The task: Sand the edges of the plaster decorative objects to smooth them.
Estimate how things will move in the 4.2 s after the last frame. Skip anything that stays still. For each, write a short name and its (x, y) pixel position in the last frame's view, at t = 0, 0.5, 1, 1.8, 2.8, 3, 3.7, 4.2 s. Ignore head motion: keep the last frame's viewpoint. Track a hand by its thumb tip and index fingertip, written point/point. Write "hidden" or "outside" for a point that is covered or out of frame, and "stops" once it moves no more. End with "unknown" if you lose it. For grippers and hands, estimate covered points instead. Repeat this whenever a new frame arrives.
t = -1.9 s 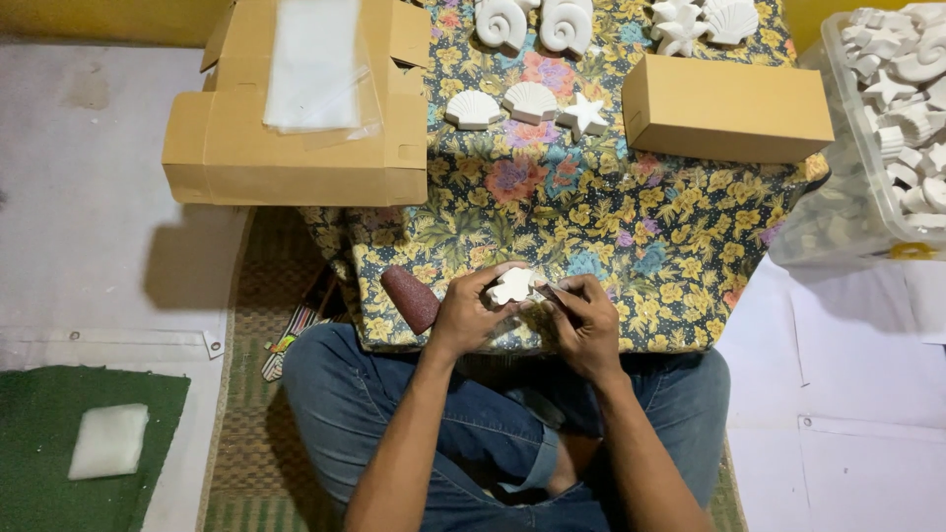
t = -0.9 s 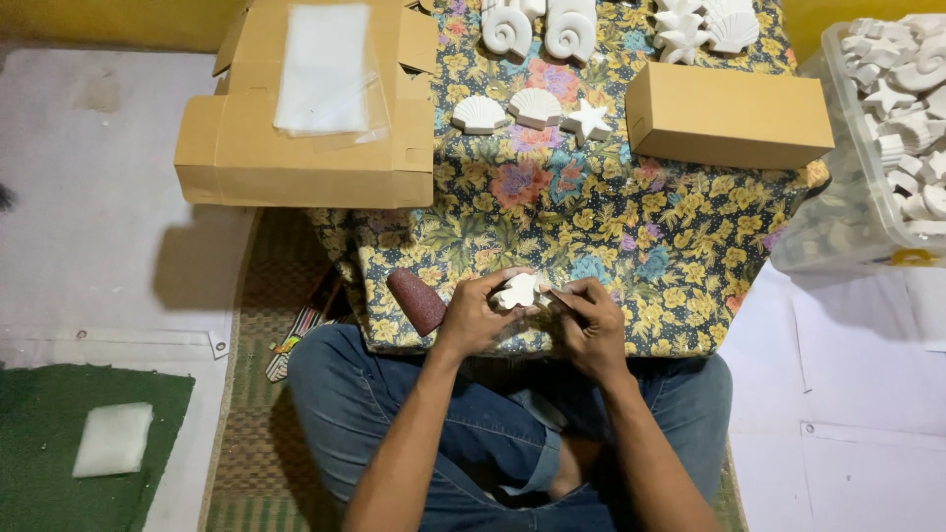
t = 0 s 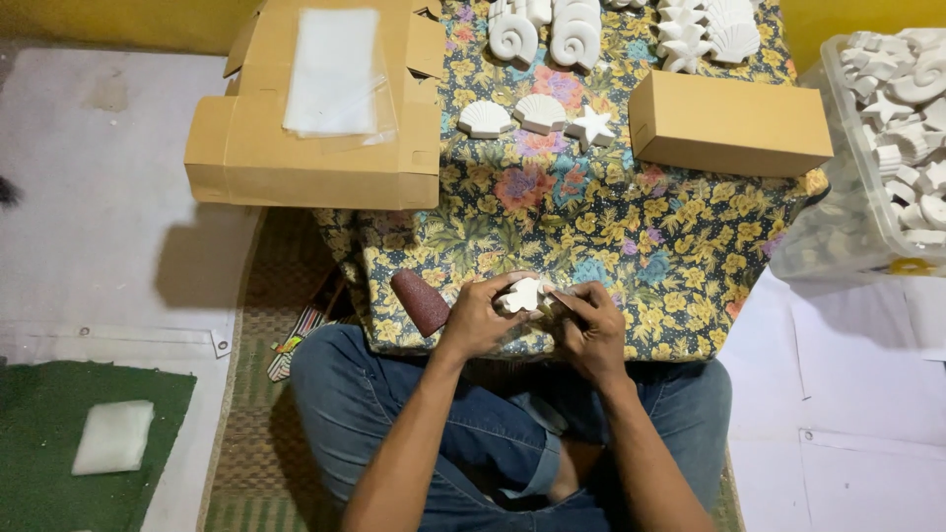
folded piece of sandpaper: (565, 306) (562, 308) (562, 313) (572, 305) (559, 315) (560, 313) (581, 296) (558, 314)
right hand: (564, 299)/(552, 297) (561, 300)/(548, 293) (555, 306)/(546, 303) (565, 299)/(560, 295) (559, 308)/(541, 299) (557, 305)/(543, 296) (582, 287)/(569, 284) (551, 308)/(546, 303)

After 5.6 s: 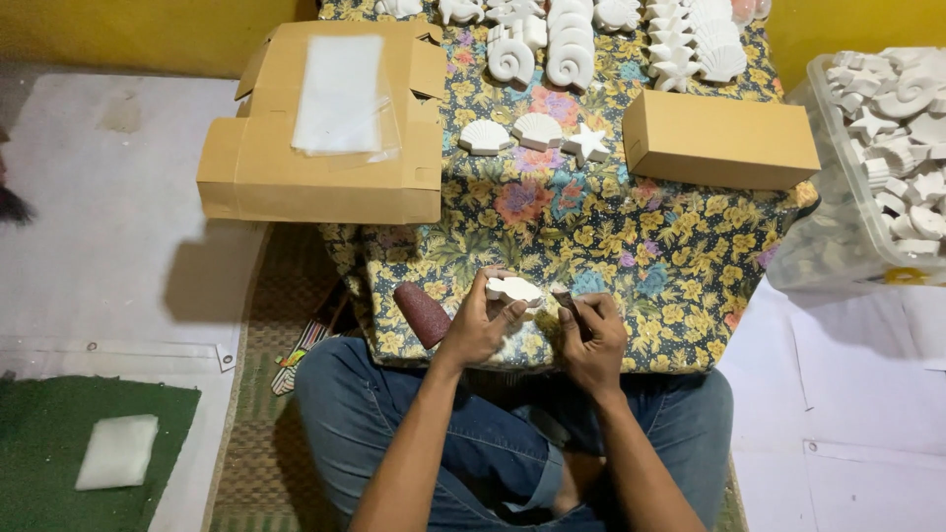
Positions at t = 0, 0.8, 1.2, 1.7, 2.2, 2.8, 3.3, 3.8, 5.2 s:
left hand: (524, 306)/(511, 278) (507, 306)/(520, 280) (528, 298)/(530, 283) (524, 296)/(527, 286) (523, 299)/(524, 289) (528, 296)/(523, 289) (518, 294)/(518, 293) (520, 288)/(523, 283) (520, 294)/(519, 278)
right hand: (565, 303)/(559, 306) (562, 320)/(555, 307) (577, 299)/(565, 319) (550, 315)/(549, 318) (550, 315)/(545, 315) (553, 310)/(546, 312) (570, 307)/(563, 298) (554, 318)/(555, 313) (566, 303)/(559, 306)

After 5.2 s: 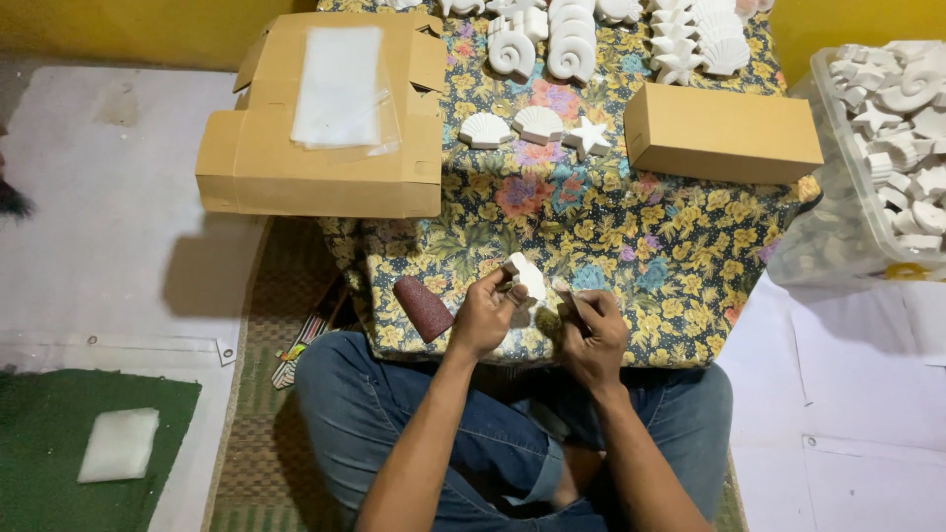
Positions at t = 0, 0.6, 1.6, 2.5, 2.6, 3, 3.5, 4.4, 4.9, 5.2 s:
right hand: (568, 300)/(560, 302) (551, 313)/(549, 308) (554, 309)/(555, 311) (559, 306)/(556, 312) (552, 312)/(549, 315) (557, 312)/(552, 318) (550, 314)/(546, 313) (549, 315)/(545, 308) (558, 306)/(550, 305) (556, 309)/(551, 309)

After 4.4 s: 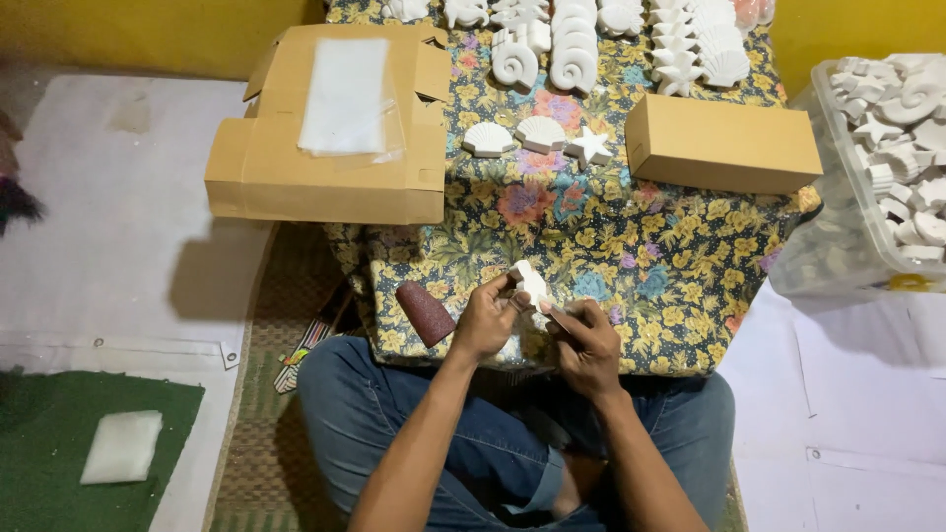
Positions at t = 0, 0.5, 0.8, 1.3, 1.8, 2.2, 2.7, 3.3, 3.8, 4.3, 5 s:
left hand: (527, 297)/(526, 281) (528, 295)/(528, 280) (528, 296)/(527, 280) (529, 296)/(527, 281) (530, 299)/(527, 285) (531, 297)/(528, 280) (534, 295)/(534, 280) (506, 286)/(516, 275) (506, 284)/(516, 269) (508, 282)/(526, 258) (523, 287)/(533, 257)
right hand: (550, 319)/(545, 312) (558, 310)/(551, 310) (557, 314)/(552, 313) (559, 315)/(550, 313) (551, 318)/(548, 312) (557, 318)/(548, 304) (558, 308)/(551, 293) (568, 306)/(562, 303) (568, 308)/(564, 306) (565, 311)/(562, 309) (563, 315)/(559, 305)

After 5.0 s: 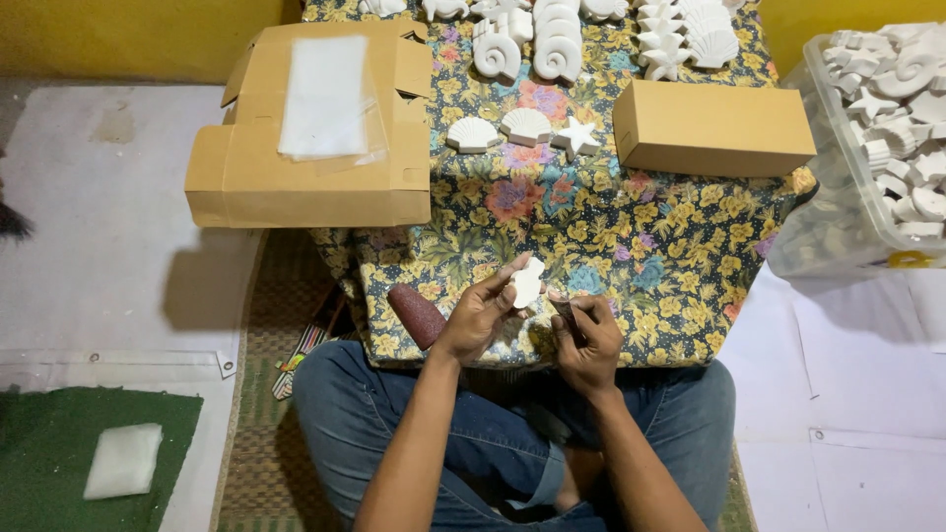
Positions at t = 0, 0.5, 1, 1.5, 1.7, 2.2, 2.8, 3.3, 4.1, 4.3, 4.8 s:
folded piece of sandpaper: (566, 315) (566, 315) (554, 336) (557, 323) (559, 320) (585, 289) (563, 305) (565, 306) (562, 330) stops
left hand: (515, 285)/(525, 254) (526, 305)/(526, 259) (529, 301)/(533, 259) (529, 306)/(526, 254) (534, 310)/(530, 257) (521, 299)/(530, 278) (511, 293)/(526, 269) (537, 304)/(524, 268) (545, 314)/(530, 272) stops
right hand: (558, 312)/(553, 302) (557, 311)/(555, 299) (537, 334)/(534, 324) (548, 326)/(546, 317) (550, 323)/(547, 314) (579, 300)/(600, 261) (554, 307)/(552, 318) (558, 311)/(560, 325) (543, 345)/(541, 315) (543, 344)/(539, 314) (546, 340)/(543, 303)

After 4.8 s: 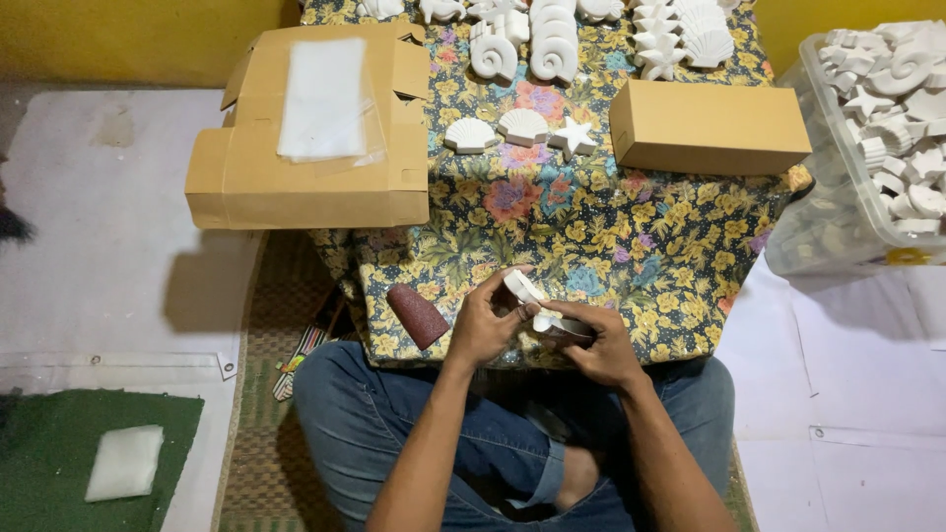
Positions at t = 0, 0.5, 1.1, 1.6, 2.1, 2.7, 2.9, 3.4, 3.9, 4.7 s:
right hand: (543, 338)/(540, 302) (545, 339)/(536, 307) (557, 341)/(551, 286) (549, 342)/(534, 293) (543, 346)/(538, 294) (542, 343)/(535, 294) (538, 344)/(534, 294) (548, 342)/(553, 282) (548, 339)/(539, 309) (547, 337)/(547, 300)

